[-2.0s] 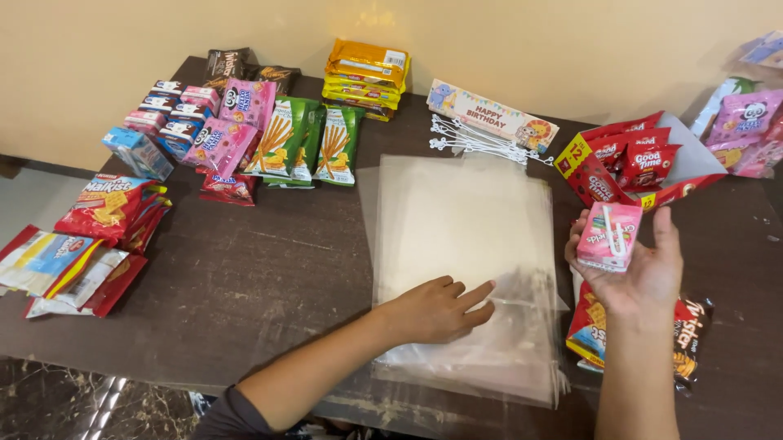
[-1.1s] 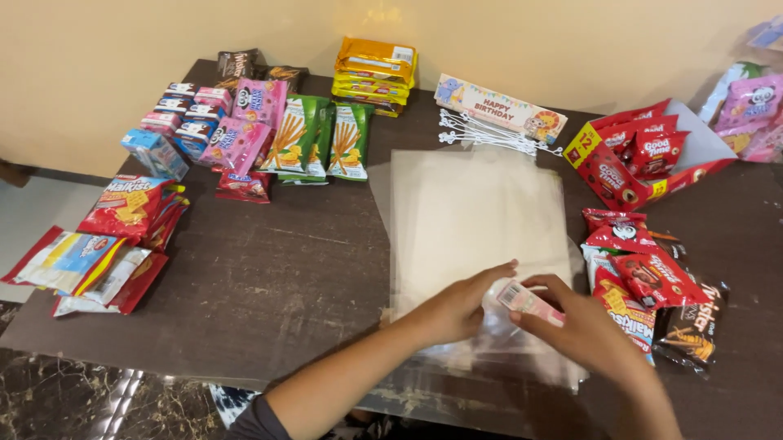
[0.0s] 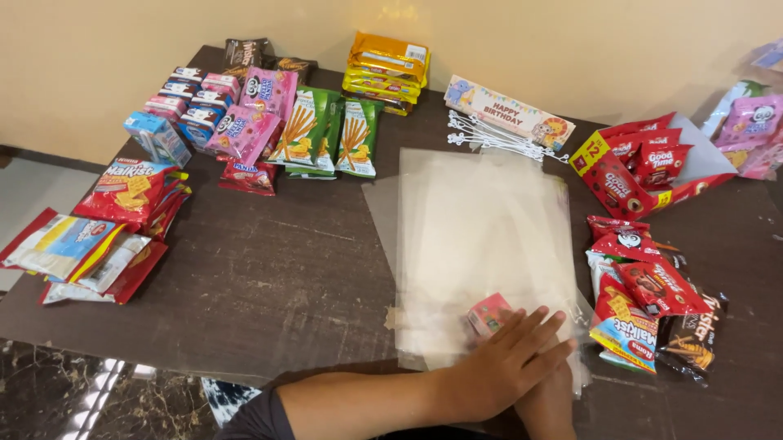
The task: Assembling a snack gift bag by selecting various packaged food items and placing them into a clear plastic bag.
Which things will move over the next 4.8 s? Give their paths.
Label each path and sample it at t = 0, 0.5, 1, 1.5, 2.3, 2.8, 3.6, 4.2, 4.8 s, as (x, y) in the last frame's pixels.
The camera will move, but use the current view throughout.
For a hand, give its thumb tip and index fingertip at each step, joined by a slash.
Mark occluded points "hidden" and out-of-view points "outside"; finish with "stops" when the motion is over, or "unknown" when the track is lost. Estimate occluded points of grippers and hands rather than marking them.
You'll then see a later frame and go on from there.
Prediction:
pink milk carton: (491, 317) (475, 292) (454, 229) (443, 178) (445, 181) (446, 176) (456, 185) stops
clear plastic bag: (487, 266) (486, 271) (483, 269) (480, 261) (485, 262) (487, 262) (477, 276) stops
left hand: (544, 362)/(571, 345) (537, 363)/(567, 342) (552, 368)/(576, 354) (554, 386)/(579, 364) (398, 213)/(368, 200) (395, 217)/(387, 192) (397, 219)/(383, 186) (380, 205)/(373, 187) (390, 206)/(384, 187)
right hand: (524, 345)/(527, 320) (509, 303)/(518, 293) (465, 255)/(467, 236) (437, 196)/(448, 194) (432, 208)/(451, 183) (445, 201)/(468, 172) (455, 228)/(477, 206) (593, 402)/(579, 358) (617, 356)/(637, 330)

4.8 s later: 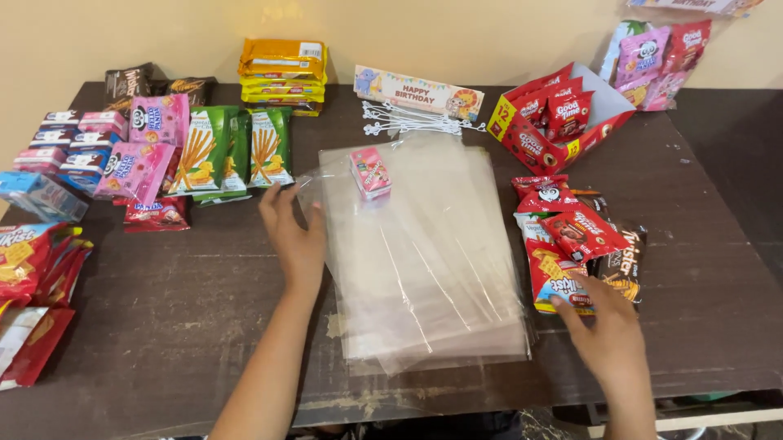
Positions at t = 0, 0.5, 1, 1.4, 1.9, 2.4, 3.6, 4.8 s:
dark brown Twister pack: (621, 262) (629, 266) (646, 293) (670, 278) (638, 283) stops
brown Nabati wafer pack: (591, 203) (591, 203) (591, 203) (591, 203) (608, 211) (630, 289) (415, 281) (335, 231)
left hand: (313, 207)/(303, 190) (461, 347)/(462, 295) (467, 333)/(487, 329) (470, 334)/(463, 344) (475, 337)/(473, 341) (475, 328)/(471, 330) (476, 321)/(471, 329) (495, 382)/(516, 368)
right hand: (557, 303)/(572, 274) (599, 294)/(632, 275) (652, 328)/(672, 294) (603, 274)/(654, 241) (607, 244)/(657, 204) (678, 334)/(657, 293) (475, 324)/(477, 321) (378, 240)/(377, 226)

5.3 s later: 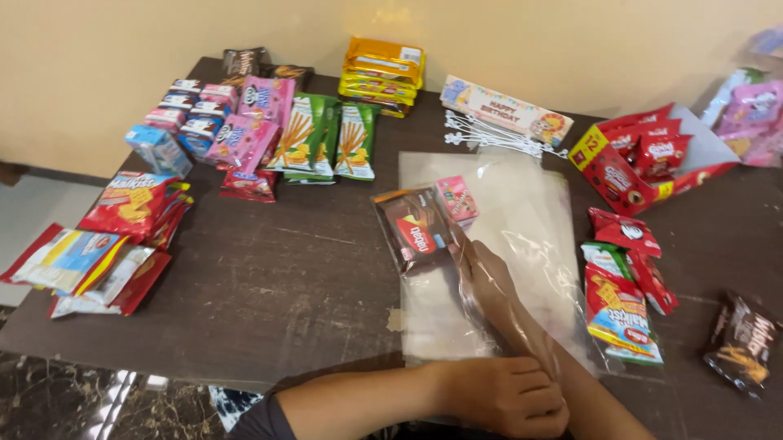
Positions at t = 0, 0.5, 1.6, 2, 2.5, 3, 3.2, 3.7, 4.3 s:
dark brown Twister pack: (741, 342) (741, 342) (631, 438) outside (536, 315) (503, 235) (501, 217) (495, 200) (503, 199)
left hand: (563, 411)/(560, 409) (555, 423)/(571, 401) (554, 417)/(588, 375) (569, 396)/(579, 384) (564, 401)/(575, 389) (566, 404)/(579, 395) (568, 402)/(582, 393) (566, 383)/(567, 378) (561, 404)/(562, 404)
right hand: (456, 249)/(453, 223) (566, 421)/(560, 416) outside/(620, 437) outside (549, 370)/(553, 335) (478, 280)/(504, 247) (486, 259)/(499, 232) (484, 251)/(494, 210) (477, 275)/(491, 241)

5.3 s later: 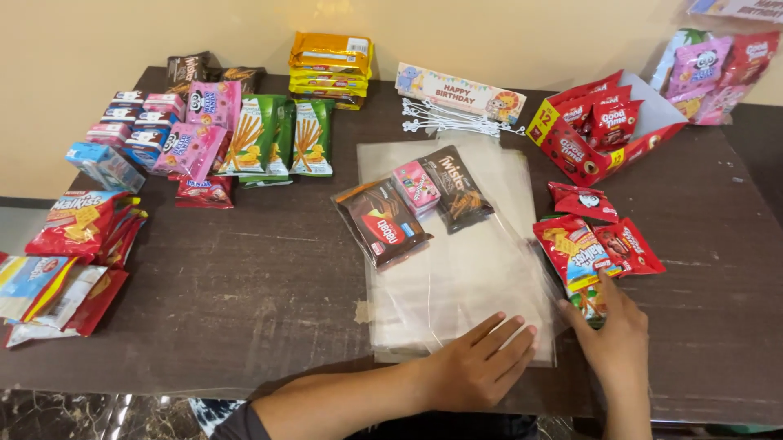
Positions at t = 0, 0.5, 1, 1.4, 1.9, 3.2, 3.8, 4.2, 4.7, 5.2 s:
green biscuit stick pack: (589, 302) (627, 340) (585, 357) (458, 288) (443, 282) (435, 267) (433, 265) (434, 261) (442, 254) (441, 255)
left hand: (521, 367)/(533, 348) (519, 368)/(538, 347) (511, 364)/(541, 338) (520, 365)/(545, 340) stops
right hand: (566, 306)/(604, 270) (672, 372)/(651, 314) (612, 402)/(600, 356) (498, 361)/(503, 317) (479, 332)/(478, 298) (460, 280)/(446, 238) (450, 240)/(464, 220) (461, 228)/(460, 229) (432, 254)/(427, 242) (464, 296)/(479, 272)

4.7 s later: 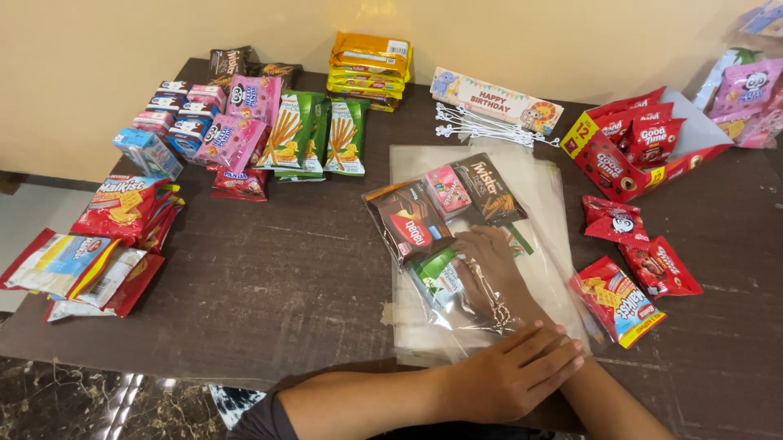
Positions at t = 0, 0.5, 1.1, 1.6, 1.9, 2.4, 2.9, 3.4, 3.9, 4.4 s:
green biscuit stick pack: (469, 262) (468, 263) (465, 259) (463, 258) (463, 257) (464, 252) (465, 250) (461, 245) (459, 245) (464, 251)
right hand: (458, 261)/(453, 248) (487, 305)/(505, 282) (438, 259)/(451, 232) (450, 255)/(449, 238) (439, 283)/(436, 242) (437, 269)/(431, 238) (473, 278)/(454, 258) (441, 260)/(444, 236) (454, 274)/(460, 237) (462, 278)/(460, 252)

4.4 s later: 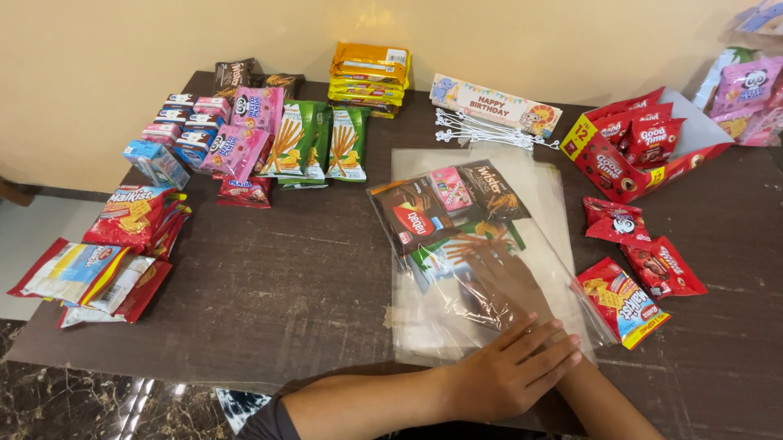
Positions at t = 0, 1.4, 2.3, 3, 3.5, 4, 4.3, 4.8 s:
green biscuit stick pack: (466, 253) (451, 262) stops
red Malkist cracker pack: (621, 302) (621, 302) (657, 359) (565, 303) (480, 252) (468, 239) (471, 237) (476, 238)
right hand: (466, 280)/(463, 254) (517, 357)/(527, 324) (685, 371)/(689, 346) unknown

